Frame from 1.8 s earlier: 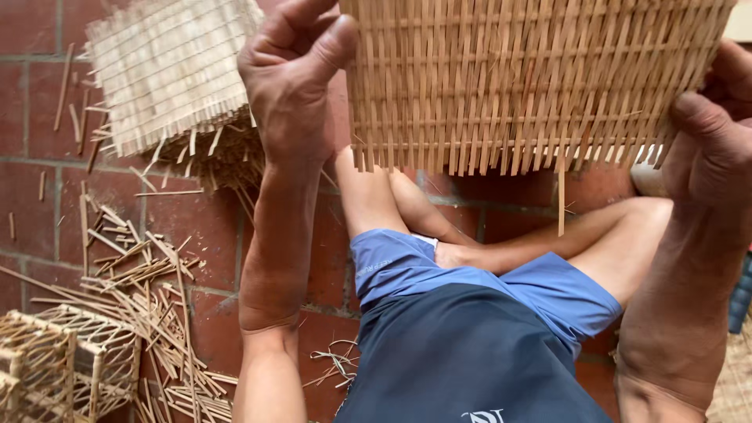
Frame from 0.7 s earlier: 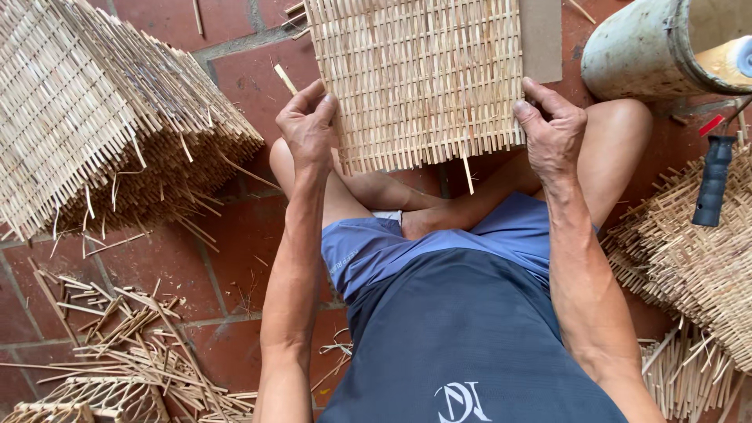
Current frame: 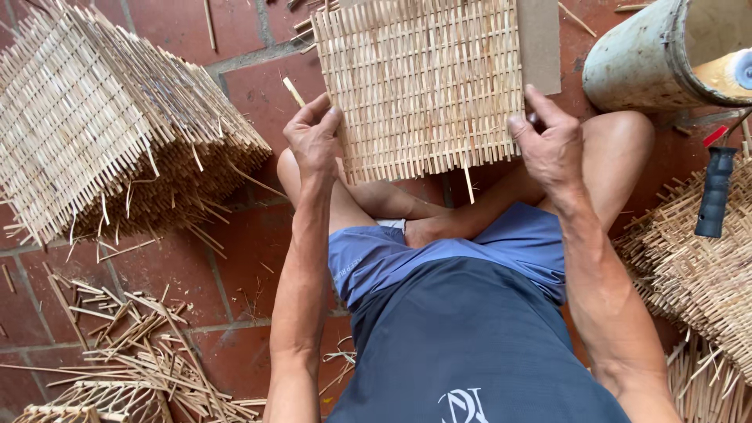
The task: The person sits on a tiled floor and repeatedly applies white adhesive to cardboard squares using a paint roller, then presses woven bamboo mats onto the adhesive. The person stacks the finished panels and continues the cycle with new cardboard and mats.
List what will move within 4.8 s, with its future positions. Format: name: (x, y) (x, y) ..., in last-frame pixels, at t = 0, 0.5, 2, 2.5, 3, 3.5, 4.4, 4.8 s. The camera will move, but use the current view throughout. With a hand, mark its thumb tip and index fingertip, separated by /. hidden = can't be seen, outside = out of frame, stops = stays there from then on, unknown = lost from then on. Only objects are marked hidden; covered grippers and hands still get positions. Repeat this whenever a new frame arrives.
woven bamboo mat panel: (421, 82) (423, 80) (11, 98) (37, 90) (34, 87) (30, 82) (36, 87) (46, 115)
right hand: (514, 120)/(533, 89) (513, 118)/(528, 88) (103, 57)/(77, 38) (122, 54)/(105, 45) (123, 48)/(118, 50) (122, 44)/(111, 37) (47, 61)/(16, 24) (274, 68)/(263, 24)

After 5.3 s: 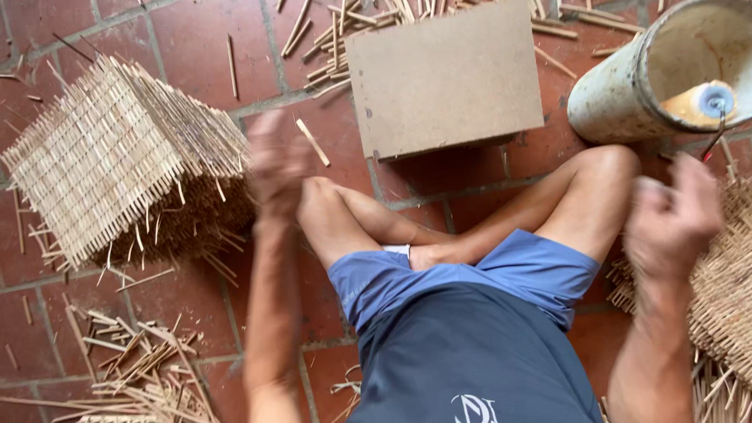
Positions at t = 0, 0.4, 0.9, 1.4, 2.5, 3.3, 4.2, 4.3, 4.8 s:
paint roller with black handle: (717, 135) (717, 135) (717, 135) outside outside outside (504, 23) (537, 19) outside
cardboard sheet: (444, 80) (440, 77) (437, 83) (438, 83) (438, 83) (438, 83) (435, 57) stops
left hand: (311, 152)/(272, 122) (394, 157)/(362, 138) (381, 162)/(350, 145) (465, 156)/(452, 126) (455, 169)/(439, 136) (416, 152)/(430, 111) (378, 131)/(349, 120) stops
right hand: (636, 182)/(668, 160) (527, 134)/(537, 120) (587, 139)/(607, 109) (716, 200)/(746, 196) (721, 154)/(751, 135) (748, 151)/(718, 156) (575, 51)/(567, 19) (597, 43)/(600, 15) outside

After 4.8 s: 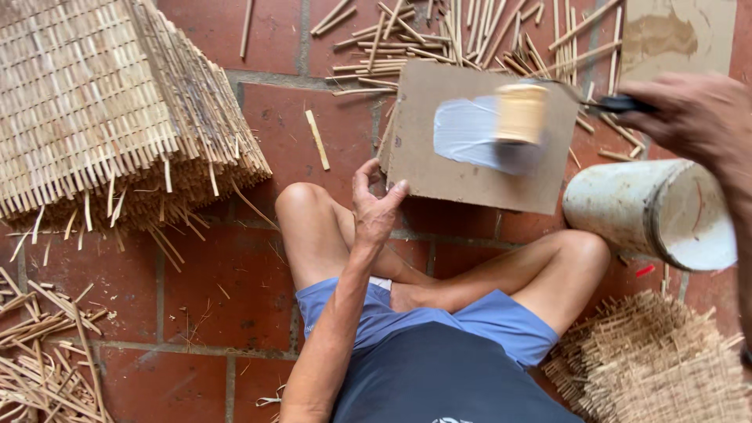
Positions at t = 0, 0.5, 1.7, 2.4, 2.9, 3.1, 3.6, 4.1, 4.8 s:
paint roller with black handle: (576, 106) (498, 74) (633, 112) (633, 149) (459, 136) (487, 147) (571, 179) (522, 188) (577, 175)
cardboard sheet: (482, 136) (483, 137) (479, 140) (480, 144) (481, 154) stops
left hand: (404, 184)/(376, 162) (404, 185)/(377, 162) (404, 183)/(379, 161) (404, 184)/(376, 164) (367, 195)/(357, 181) (354, 201)/(356, 193) (338, 198)/(364, 192) (339, 201)/(366, 195) (340, 204)/(366, 200)
right hand: (607, 120)/(614, 97) (547, 90)/(547, 65) (661, 128)/(661, 114) (667, 166)/(672, 142) (507, 152)/(509, 130) (531, 164)/(536, 140) (610, 206)/(618, 188) (561, 209)/(570, 185) (566, 219)/(563, 217)

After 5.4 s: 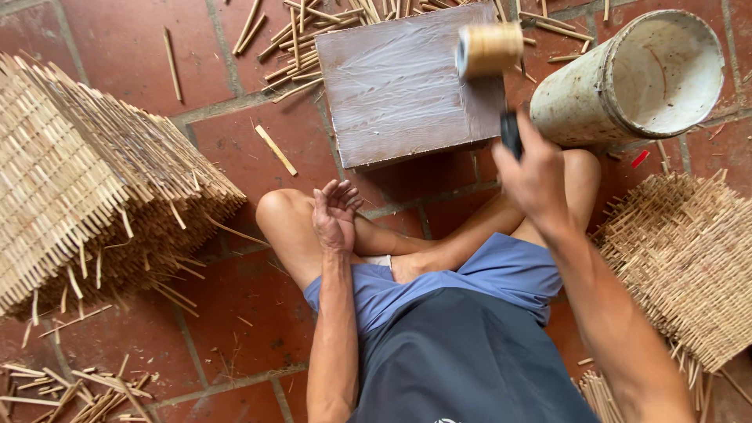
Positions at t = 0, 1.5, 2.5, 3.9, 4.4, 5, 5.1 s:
woven bamboo mat panel: (699, 273) (699, 273) (699, 273) (699, 273) outside outside outside
paint roller with black handle: (508, 100) (378, 159) (422, 132) (655, 182) stops
left hand: (313, 185)/(336, 175) (320, 181)/(341, 171) (315, 184)/(340, 173) (561, 314)/(566, 298) (636, 294)/(639, 269) (666, 311)/(680, 288) (694, 319)/(706, 301)
right hand: (503, 146)/(512, 119) (382, 207)/(396, 167) (467, 146)/(463, 124) outside (744, 375)/(747, 358) outside outside

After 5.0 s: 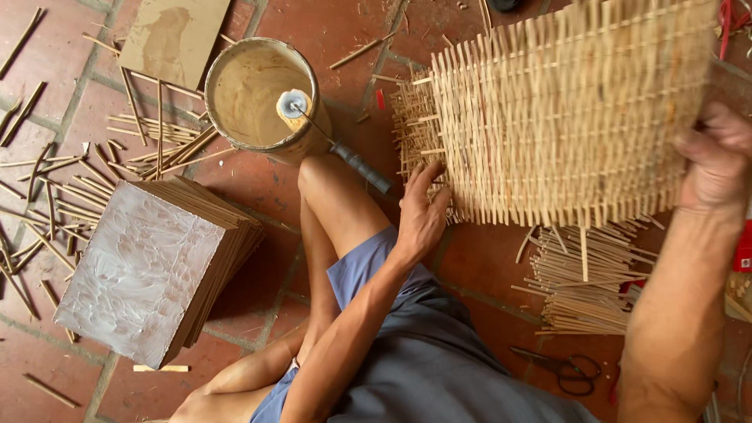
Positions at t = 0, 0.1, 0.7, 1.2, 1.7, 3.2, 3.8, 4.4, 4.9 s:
woven bamboo mat panel: (570, 118) (580, 112) (189, 220) (184, 236) (184, 240) (201, 190) (199, 195) (196, 198) (186, 216)
left hand: (443, 190)/(437, 164) (442, 188)/(439, 166) (141, 331)/(136, 323) (121, 327)/(119, 323) (127, 329)/(126, 325) (136, 304)/(138, 301) (129, 309)/(133, 305) (136, 310)/(130, 306) (136, 314)/(132, 307)
right hand: (667, 136)/(672, 116) (671, 129)/(679, 105) (223, 180)/(212, 160) (190, 196)/(185, 178) (200, 186)/(192, 181) (215, 154)/(211, 151) (222, 153)/(216, 152) (212, 161)/(206, 161) (200, 175)/(190, 174)

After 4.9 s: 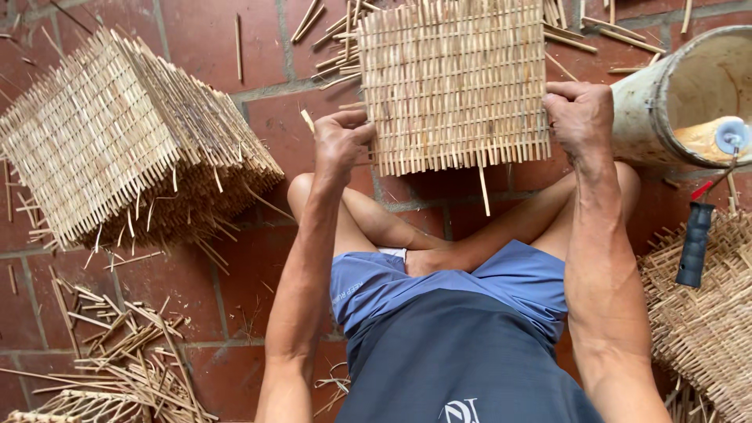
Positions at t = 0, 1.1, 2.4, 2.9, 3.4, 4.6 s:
woven bamboo mat panel: (454, 85) (457, 158) (445, 165) (441, 160) (444, 166) (63, 118)
left hand: (375, 124)/(375, 113) (378, 191)/(370, 181) (368, 198)/(364, 182) (366, 197)/(362, 182) (361, 197)/(357, 185) outside
right hand: (548, 97)/(542, 85) (532, 181)/(541, 169) (525, 193)/(533, 180) (528, 199)/(530, 182) (529, 190)/(531, 180) (113, 43)/(97, 31)

